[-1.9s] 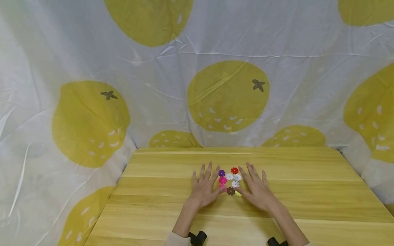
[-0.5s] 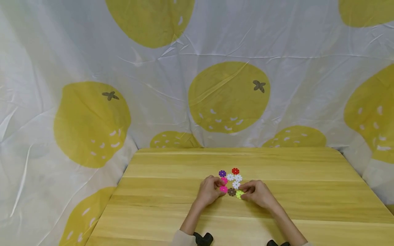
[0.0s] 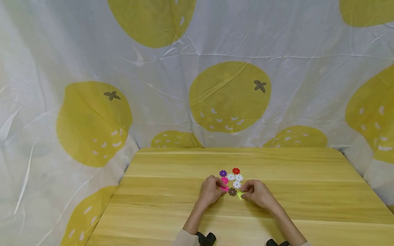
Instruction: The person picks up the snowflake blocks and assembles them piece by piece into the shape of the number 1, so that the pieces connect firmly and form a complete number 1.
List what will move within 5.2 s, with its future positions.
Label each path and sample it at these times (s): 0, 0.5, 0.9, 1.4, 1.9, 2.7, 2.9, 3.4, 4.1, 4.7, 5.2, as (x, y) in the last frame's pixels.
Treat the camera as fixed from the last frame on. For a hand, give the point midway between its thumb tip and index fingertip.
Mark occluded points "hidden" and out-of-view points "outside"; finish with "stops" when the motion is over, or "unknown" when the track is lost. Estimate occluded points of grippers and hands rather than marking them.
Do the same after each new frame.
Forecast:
pink snowflake block: (225, 189) (224, 187) (224, 187) (223, 186) (226, 185) (230, 183) (230, 183) (231, 182) (229, 181) (225, 182) (219, 182)
yellow snowflake block: (240, 195) (242, 194) (242, 195) (244, 190) (239, 185) (237, 181) (237, 182) (238, 181) (236, 180) (232, 181) (226, 182)
left hand: (222, 190) (221, 189) (221, 189) (221, 188) (224, 184) (227, 182) (226, 182) (227, 181) (227, 180) (229, 182) (223, 183)
right hand: (238, 196) (237, 197) (238, 198) (238, 192) (235, 185) (233, 183) (233, 182) (233, 181) (232, 182) (232, 182) (230, 189)

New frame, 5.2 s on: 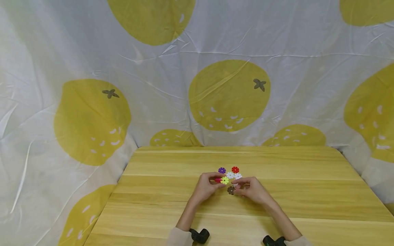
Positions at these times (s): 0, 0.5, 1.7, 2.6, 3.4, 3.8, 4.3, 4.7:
brown snowflake block: (231, 191) (232, 190) (232, 181) (233, 183) (236, 182) (233, 182) (228, 181) (226, 180)
left hand: (223, 182) (220, 182) (223, 183) (226, 183) (228, 183) (231, 183) (225, 182) (223, 180)
right hand: (229, 188) (228, 191) (230, 182) (230, 182) (234, 181) (232, 181) (235, 179) (233, 181)

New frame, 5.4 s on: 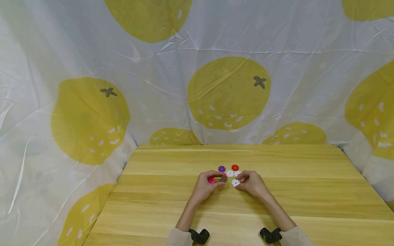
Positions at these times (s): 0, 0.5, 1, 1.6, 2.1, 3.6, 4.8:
white snowflake block: (236, 182) (238, 181) (237, 178) (234, 178) (233, 178) (233, 177) (226, 179)
right hand: (232, 185) (234, 181) (233, 177) (231, 177) (231, 177) (231, 177) (236, 176)

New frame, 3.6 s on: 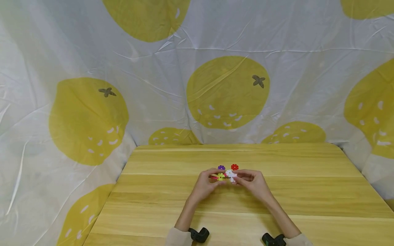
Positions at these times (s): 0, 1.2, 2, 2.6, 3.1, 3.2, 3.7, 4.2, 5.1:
yellow snowflake block: (220, 176) (213, 179) (215, 182) (214, 183) (214, 182) stops
brown snowflake block: (226, 177) (219, 178) (219, 182) (220, 182) stops
white snowflake block: (232, 177) (226, 179) (226, 183) (226, 183) stops

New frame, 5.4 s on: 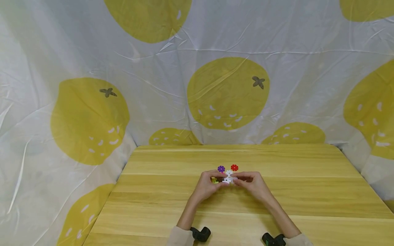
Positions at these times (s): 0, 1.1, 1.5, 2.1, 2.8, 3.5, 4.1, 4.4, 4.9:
brown snowflake block: (220, 180) (219, 179) (218, 179) (219, 178) (217, 180) (212, 179) stops
white snowflake block: (226, 180) (225, 180) (225, 180) (225, 179) (222, 179) (217, 179) stops
white snowflake block: (231, 179) (230, 178) (230, 178) (231, 177) (229, 179) (222, 178) stops

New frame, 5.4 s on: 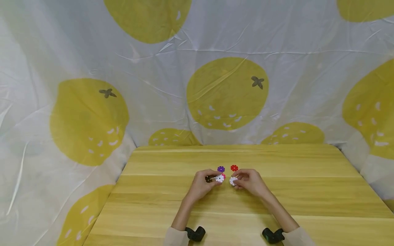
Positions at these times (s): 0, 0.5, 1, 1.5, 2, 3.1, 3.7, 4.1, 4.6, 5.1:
white snowflake block: (220, 178) (223, 179) (224, 181) (224, 182) (225, 182) (224, 184) (223, 185) (224, 185) (218, 182) (211, 182)
white snowflake block: (233, 180) (233, 178) (232, 180) (231, 182) (230, 182) (230, 185) (229, 186) (228, 185) (224, 181) (217, 180)
left hand: (218, 179) (222, 181) (223, 183) (222, 183) (223, 184) (223, 187) (222, 187) (223, 184) (222, 181) (215, 181)
right hand: (229, 180) (229, 177) (228, 180) (227, 181) (228, 181) (228, 184) (226, 184) (226, 183) (223, 179) (222, 177)

